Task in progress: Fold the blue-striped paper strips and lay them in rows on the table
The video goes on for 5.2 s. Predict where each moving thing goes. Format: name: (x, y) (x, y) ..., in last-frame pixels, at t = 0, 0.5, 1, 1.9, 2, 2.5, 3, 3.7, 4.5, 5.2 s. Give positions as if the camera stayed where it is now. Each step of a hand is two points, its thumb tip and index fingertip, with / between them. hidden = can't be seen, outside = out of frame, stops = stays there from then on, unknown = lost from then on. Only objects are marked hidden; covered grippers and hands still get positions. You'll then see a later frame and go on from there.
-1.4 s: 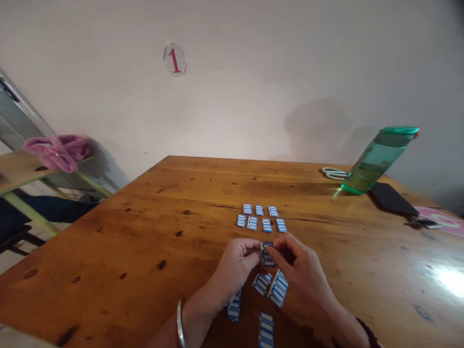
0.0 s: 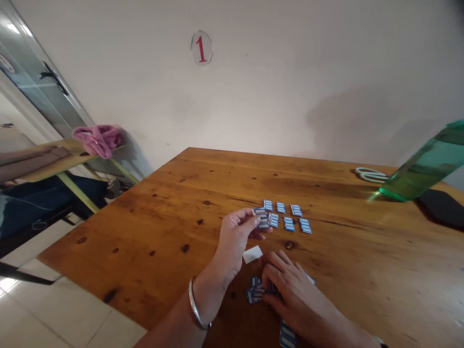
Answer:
stack of blue-striped paper strips: (262, 218) (261, 218) (261, 217) (265, 221) (265, 221) (275, 232) (280, 237) (285, 240) (266, 221) (263, 218)
blue-striped paper strip: hidden hidden hidden hidden (275, 262) (287, 243) (285, 241) hidden hidden hidden
wide blue-striped paper piece: hidden (277, 277) (276, 277) (268, 300) stops
left hand: (264, 217)/(264, 219) (264, 217)/(264, 219) (264, 216)/(264, 218) (267, 220)/(267, 221) (268, 221)/(268, 222) (280, 231)/(279, 233) (283, 238)/(286, 240) (294, 241)/(294, 243) (269, 222)/(270, 220) (268, 221)/(270, 219)
right hand: (269, 291)/(265, 292) (277, 262)/(283, 278) (277, 269)/(279, 283) (273, 273)/(273, 276) (273, 262)/(277, 270) (289, 245)/(290, 254) (290, 243)/(294, 253) (290, 242)/(295, 255) (290, 250)/(286, 255) (297, 321)/(288, 321)

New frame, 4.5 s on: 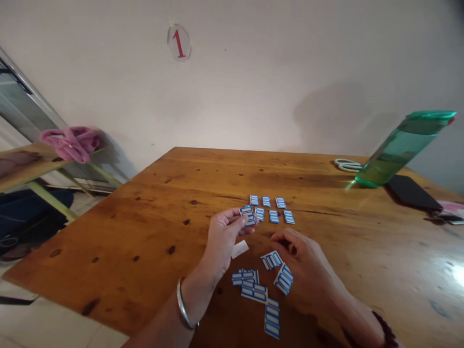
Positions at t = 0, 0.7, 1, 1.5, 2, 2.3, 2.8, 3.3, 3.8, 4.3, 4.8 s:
stack of blue-striped paper strips: (249, 216) (246, 214) (247, 215) (247, 215) (247, 216) (254, 223) (264, 231) stops
blue-striped paper strip: (272, 318) (272, 318) (272, 318) (271, 321) (270, 279) (270, 253) (277, 239) (281, 235) (280, 234) (283, 231) (283, 236)
left hand: (252, 216)/(253, 215) (250, 215)/(252, 214) (251, 216)/(253, 214) (251, 216)/(253, 215) (252, 216)/(254, 216) (259, 221)/(260, 221) (270, 229)/(271, 230) stops
right hand: (273, 242)/(270, 247) (280, 308)/(273, 309) (275, 312)/(260, 320) (269, 311)/(265, 315) (271, 289)/(268, 298) (269, 257)/(272, 250) (273, 242)/(271, 248) (282, 234)/(275, 239) (279, 232)/(281, 243) (282, 233)/(286, 237) (285, 239)/(290, 245)

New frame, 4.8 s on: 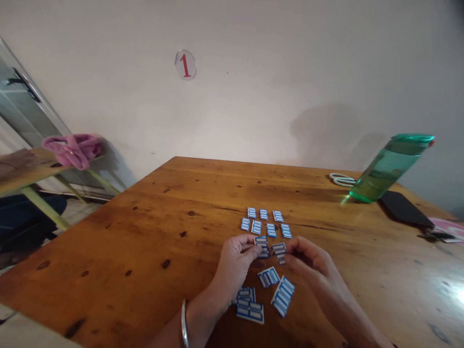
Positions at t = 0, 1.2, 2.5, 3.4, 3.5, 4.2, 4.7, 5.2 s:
stack of blue-striped paper strips: (262, 247) (264, 248) (274, 263) (246, 230) (240, 227) stops
blue-striped paper strip: (269, 276) (269, 276) (269, 276) (269, 276) (269, 276) (269, 276) (275, 280) (282, 293)
wide blue-striped paper piece: (250, 311) (250, 311) (250, 311) (250, 311) (251, 312) (252, 332) stops
left hand: (268, 246)/(269, 247) (271, 247)/(272, 248) (282, 266)/(270, 253) (249, 231)/(241, 233) (243, 227)/(236, 228) stops
right hand: (281, 255)/(287, 261) (285, 243)/(283, 250) (280, 251)/(284, 268) (267, 276)/(263, 283) (263, 293)/(262, 302) (283, 271)/(281, 280) (295, 294)/(290, 302) (278, 277)/(272, 287)

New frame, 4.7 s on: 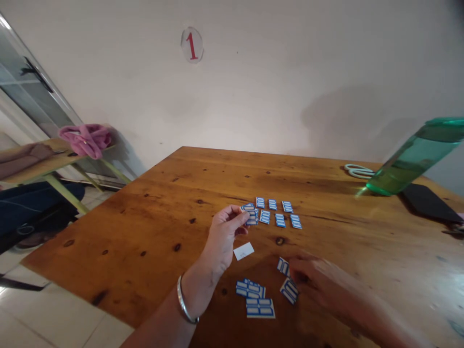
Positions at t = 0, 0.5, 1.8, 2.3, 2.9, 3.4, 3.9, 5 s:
white-backed blue-striped paper strip: (244, 251) (244, 251) (244, 251) (244, 251) (240, 256) (268, 241) (273, 245) (251, 265)
blue-striped paper strip: (284, 267) (291, 280) (286, 280) (286, 280) (286, 280) (286, 280) (286, 280) hidden
right hand: (302, 281)/(297, 288) (287, 265)/(280, 274) (274, 273)/(261, 274) (263, 255)/(253, 255) (249, 256)/(245, 259) (268, 243)/(264, 244) (268, 244)/(268, 250) (266, 263)/(260, 266)

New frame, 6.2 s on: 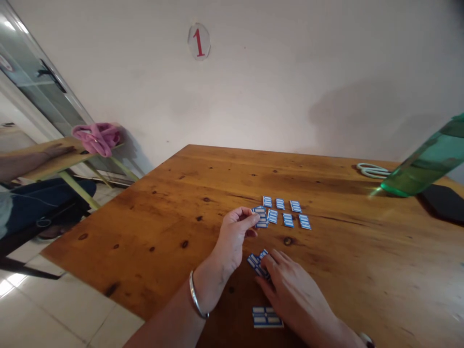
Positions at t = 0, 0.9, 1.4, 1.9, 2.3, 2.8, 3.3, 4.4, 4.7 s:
stack of blue-striped paper strips: (260, 217) (260, 217) (258, 216) (262, 242) (260, 240) (256, 233) (256, 229) (254, 223) (255, 222)
left hand: (263, 217)/(255, 219) (261, 216)/(253, 219) (260, 216)/(251, 217) (258, 244)/(259, 243) (257, 240)/(257, 241) (253, 231)/(254, 234) (253, 228)/(253, 229) (252, 222)/(252, 223) (253, 221)/(252, 221)
right hand: (262, 275)/(260, 272) (264, 270)/(259, 276) (270, 260)/(260, 260) (267, 263)/(267, 267) (268, 267)/(262, 263) (265, 271)/(260, 270) (265, 275)/(254, 277) (289, 263)/(264, 257) (276, 257)/(265, 256)

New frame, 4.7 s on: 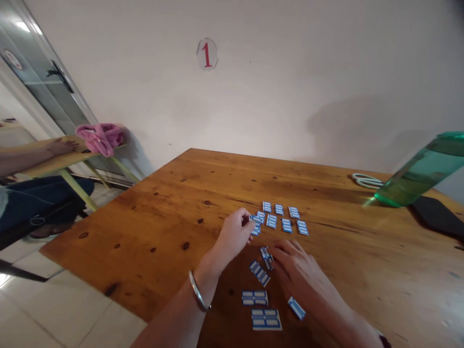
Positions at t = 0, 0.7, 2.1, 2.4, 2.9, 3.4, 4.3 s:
stack of blue-striped paper strips: (255, 225) (255, 223) (281, 243) (279, 240) (280, 241) (277, 238) (286, 235)
blue-striped paper strip: (267, 257) hidden (301, 228) (294, 233) hidden hidden hidden
left hand: (253, 224)/(252, 224) (255, 221)/(252, 221) (282, 242)/(275, 241) (282, 239)/(271, 237) (283, 240)/(271, 237) (281, 236)/(271, 237) (266, 243)/(276, 242)
right hand: (275, 261)/(263, 260) (267, 263)/(258, 267) (292, 231)/(292, 240) (287, 233)/(284, 241) (286, 234)/(284, 249) (283, 237)/(279, 250) (287, 238)/(285, 244)

